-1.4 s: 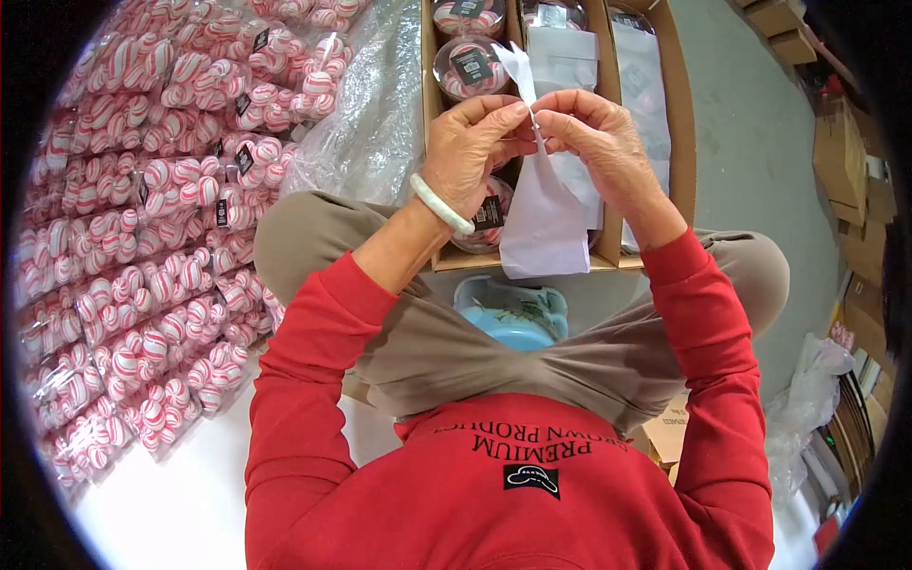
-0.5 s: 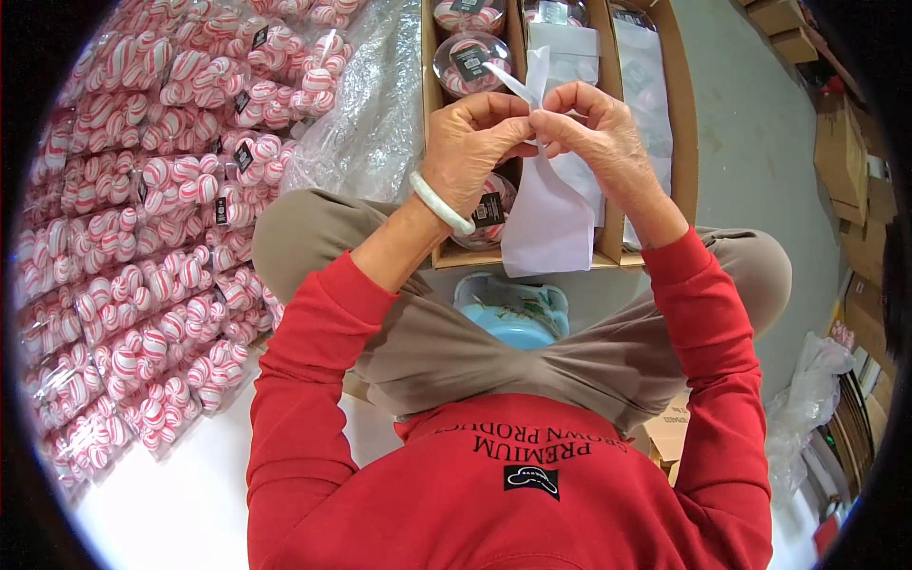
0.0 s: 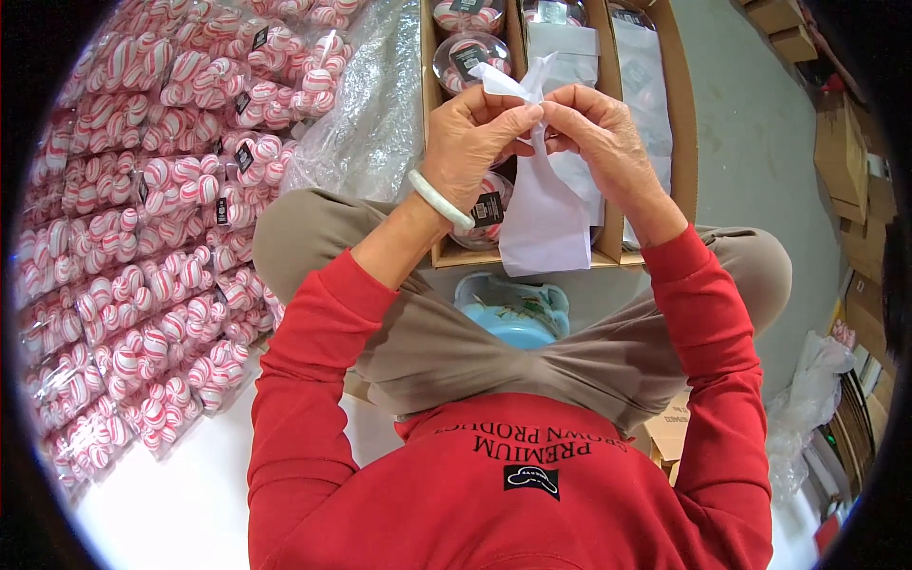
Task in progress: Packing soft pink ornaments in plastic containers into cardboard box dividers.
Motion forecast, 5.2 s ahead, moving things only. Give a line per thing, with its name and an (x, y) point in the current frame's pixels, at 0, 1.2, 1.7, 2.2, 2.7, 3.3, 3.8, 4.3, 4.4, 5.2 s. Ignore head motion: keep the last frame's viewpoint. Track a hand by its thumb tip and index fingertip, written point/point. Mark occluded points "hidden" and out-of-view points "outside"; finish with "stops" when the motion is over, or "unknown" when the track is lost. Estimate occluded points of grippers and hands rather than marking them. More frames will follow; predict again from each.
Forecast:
single white tissue paper strip: (499, 83) (466, 80) (481, 41) (501, 81) (479, 53) (450, 96) (451, 171) (451, 171) (451, 171) (536, 101)
bunch of white tissue paper strips: (544, 207) (809, 192) (844, 175) (783, 134) (756, 93) (716, 62) (680, 65) (508, 76) (448, 66) (483, 127)
cardboard box filled with ornaments: (473, 157) (473, 157) (473, 157) (473, 157) (473, 157) (473, 157) (473, 157) (473, 157) (473, 157) (520, 100)
cardboard box filled with ornaments: (570, 107) (570, 107) (570, 107) (570, 107) (570, 107) (570, 107) (570, 107) (570, 107) (570, 107) (606, 86)
cardboard box filled with ornaments: (650, 121) (650, 121) (650, 121) (650, 121) (650, 121) (650, 121) (650, 121) (650, 121) (650, 121) (674, 79)
left hand: (522, 107)/(527, 107) (402, 3)/outside (391, 8)/outside (488, 59)/(480, 15) (513, 128)/(524, 119) (450, 180)/(450, 177) (453, 96)/(457, 85) (480, 71)/(478, 48) (366, 23)/(359, 10) (501, 131)/(491, 130)
right hand: (549, 104)/(538, 110) (829, 180)/(814, 144) (860, 206)/(863, 180) (856, 176)/(838, 124) (844, 144)/(830, 91) (807, 103)/(791, 63) (766, 66)/(755, 46) (583, 65)/(575, 56) (602, 59)/(606, 48) (670, 133)/(671, 129)

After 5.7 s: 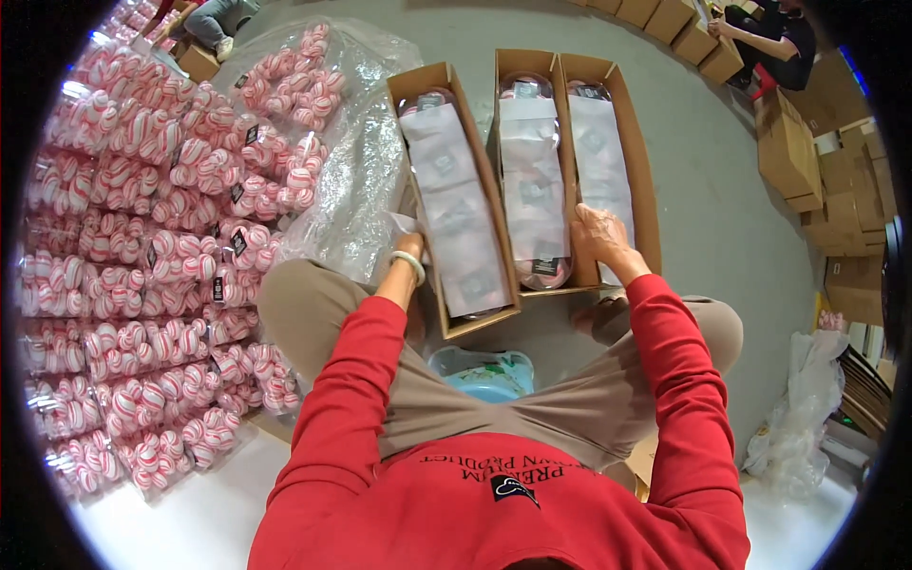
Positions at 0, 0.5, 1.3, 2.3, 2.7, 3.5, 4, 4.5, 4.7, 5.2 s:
single white tissue paper strip: (453, 207) (513, 192) (634, 51) stops
bunch of white tissue paper strips: (405, 228) (482, 222) (660, 484) hidden hidden (635, 483) hidden hidden hidden hidden
cardboard box filled with ornaments: (452, 202) (507, 188) (617, 73) stops
cardboard box filled with ornaments: (532, 174) (563, 150) (656, 33) stops
cardboard box filled with ornaments: (606, 168) (621, 138) (677, 22) stops
left hand: (412, 234)/(420, 239) (488, 226)/(491, 230) (457, 70)/(461, 69) (383, 64)/(388, 56) (432, 64)/(435, 53) (304, 95)/(309, 87) (344, 165)/(356, 136) (398, 307)/(410, 290) (392, 321)/(398, 310) (418, 359)/(417, 347)
right hand: (577, 223)/(583, 219) (587, 184)/(608, 165) (654, 493)/(653, 494) (624, 178)/(615, 171) (605, 203)/(598, 192) (524, 359)/(517, 354) (641, 255)/(660, 233) (603, 328)/(596, 304) (595, 351)/(587, 332) (533, 391)/(535, 379)

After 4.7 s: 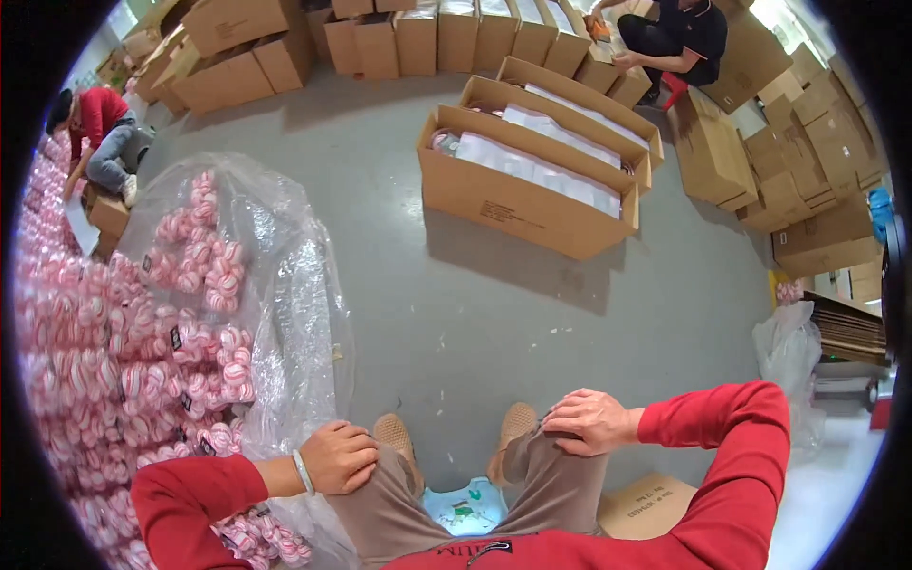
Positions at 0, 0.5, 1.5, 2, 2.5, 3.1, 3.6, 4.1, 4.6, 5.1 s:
left hand: (373, 468)/(375, 458) (405, 480)/(401, 468) (332, 337)/(335, 328) (295, 331)/(301, 322) (318, 347)/(321, 337) (365, 407)/(358, 396) (397, 407)/(389, 397) (365, 439)/(367, 434) (350, 362)/(345, 357) (395, 487)/(396, 488)
right hand: (562, 443)/(550, 429) (520, 480)/(518, 468) (551, 429)/(547, 426) (527, 411)/(525, 405) (549, 368)/(548, 360) (582, 324)/(574, 318) (588, 313)/(580, 308) (543, 275)/(540, 273) (479, 249)/(470, 248) (411, 176)/(407, 166)

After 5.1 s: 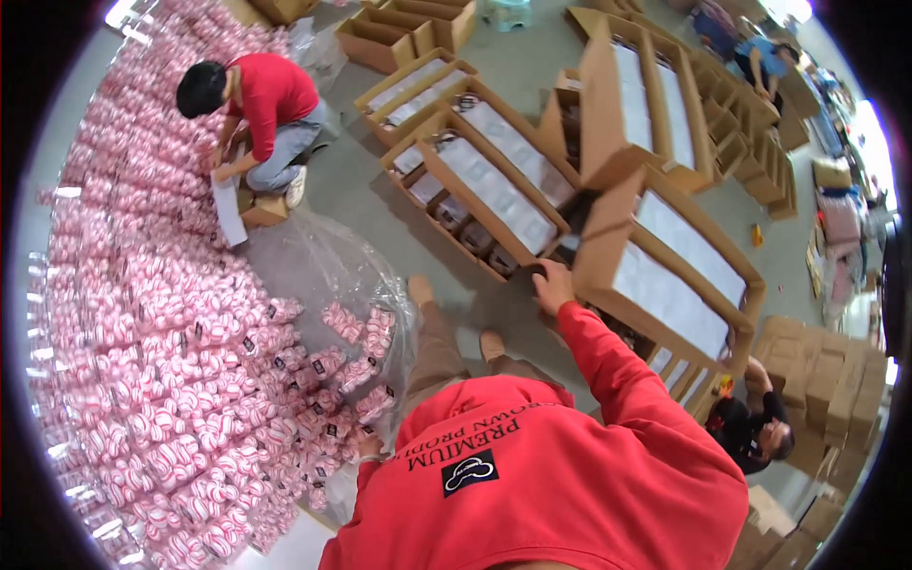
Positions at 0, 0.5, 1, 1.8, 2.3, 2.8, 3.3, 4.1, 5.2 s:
left hand: (383, 429)/(383, 428) (343, 362)/(342, 357) (325, 336)/(325, 328) (346, 227)/(351, 219) (341, 204)/(346, 199) (331, 193)/(337, 190) (281, 168)/(286, 165) (450, 103)/(458, 103) (508, 108)/(510, 106)
right hand: (539, 277)/(543, 263) (594, 300)/(600, 295) (524, 284)/(525, 282) (482, 325)/(485, 320) (474, 328)/(480, 323) (456, 304)/(462, 303) (458, 229)/(463, 225) (475, 266)/(480, 264) (530, 299)/(541, 302)

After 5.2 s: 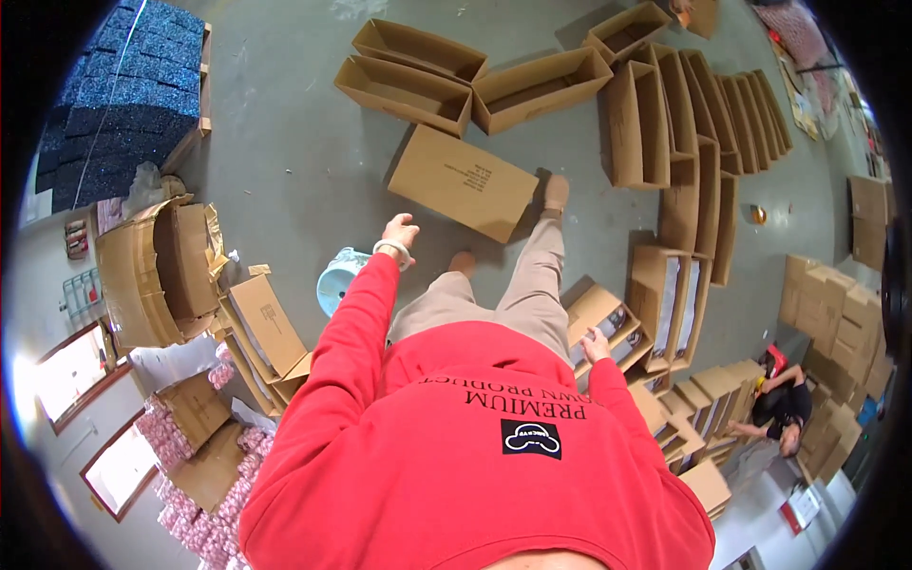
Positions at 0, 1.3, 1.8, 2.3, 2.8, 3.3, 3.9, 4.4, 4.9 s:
empty narrow cardboard box: (463, 182) (452, 212) (383, 155) (391, 152) (334, 215) (320, 231) (345, 187) (361, 166) (374, 148)
empty narrow cardboard box: (403, 95) (485, 127) (486, 170) (446, 171) (367, 231) (356, 254) (378, 219) (395, 202) (413, 163)
empty narrow cardboard box: (420, 51) (529, 65) (564, 142) (515, 184) (426, 174) (462, 149) stops
empty narrow cardboard box: (542, 88) (542, 88) (542, 88) (596, 153) (481, 166) (517, 178) (517, 178) (538, 171) (478, 148)
empty narrow cardboard box: (627, 31) (627, 31) (627, 31) (627, 31) (627, 31) (608, 62) (592, 91) stops
left hand: (405, 238)/(397, 224) (510, 303)/(506, 304) (400, 219)/(396, 223) (433, 223)/(415, 208) (359, 281)/(354, 278) (338, 302)/(333, 300) (358, 284)/(351, 278) (358, 280)/(349, 273) (369, 246)/(361, 234)
right hand: (571, 334)/(577, 322) (513, 91)/(520, 85) (549, 213)/(554, 212) (574, 216)/(602, 204) (485, 214)/(480, 204) (610, 103)/(610, 98) (615, 217)/(636, 206) (591, 226)/(583, 214) (566, 153)/(577, 134)

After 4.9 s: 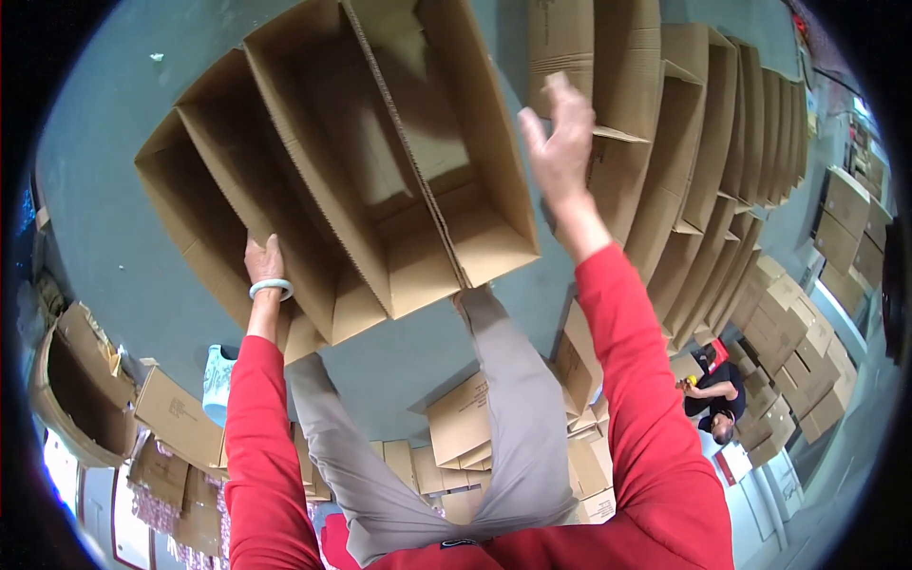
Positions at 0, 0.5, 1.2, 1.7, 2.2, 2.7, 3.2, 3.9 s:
empty narrow cardboard box: (202, 228) (213, 216) (183, 255) (177, 267) (224, 220) (224, 220) (261, 213) (190, 307)
empty narrow cardboard box: (278, 199) (290, 194) (256, 237) (244, 243) (296, 191) (296, 191) (315, 169) (218, 208)
empty narrow cardboard box: (356, 157) (356, 157) (356, 157) (356, 157) (356, 157) (356, 157) (384, 182) (362, 156)
empty narrow cardboard box: (449, 135) (449, 135) (449, 135) (449, 135) (449, 135) (449, 135) (474, 158) (460, 117)
empty narrow cardboard box: (598, 68) (542, 134) (430, 134) (402, 140) (402, 140) (402, 140) (552, 147) (572, 89)
empty narrow cardboard box: (620, 178) (620, 178) (553, 130) (604, 167) (604, 167) (604, 167) (610, 148) (659, 140)
empty narrow cardboard box: (677, 135) (677, 135) (677, 135) (650, 153) (638, 185) (650, 167) (645, 108) (696, 83)
empty narrow cardboard box: (674, 268) (674, 268) (674, 268) (674, 268) (674, 268) (710, 183) (686, 191) (752, 251)
left hand: (274, 233)/(263, 218) (270, 247)/(263, 230) (227, 273)/(222, 262) (215, 285)/(211, 278) (216, 260)/(185, 247) (305, 237)/(281, 230) (336, 206)/(322, 211) (326, 199)/(317, 203)
right hand: (527, 117)/(548, 92) (527, 247)/(518, 219) (489, 156)/(488, 146) (619, 179)/(631, 160) (681, 260)/(694, 259) (664, 196)/(679, 189) (612, 168)/(621, 175) (642, 158)/(650, 172)

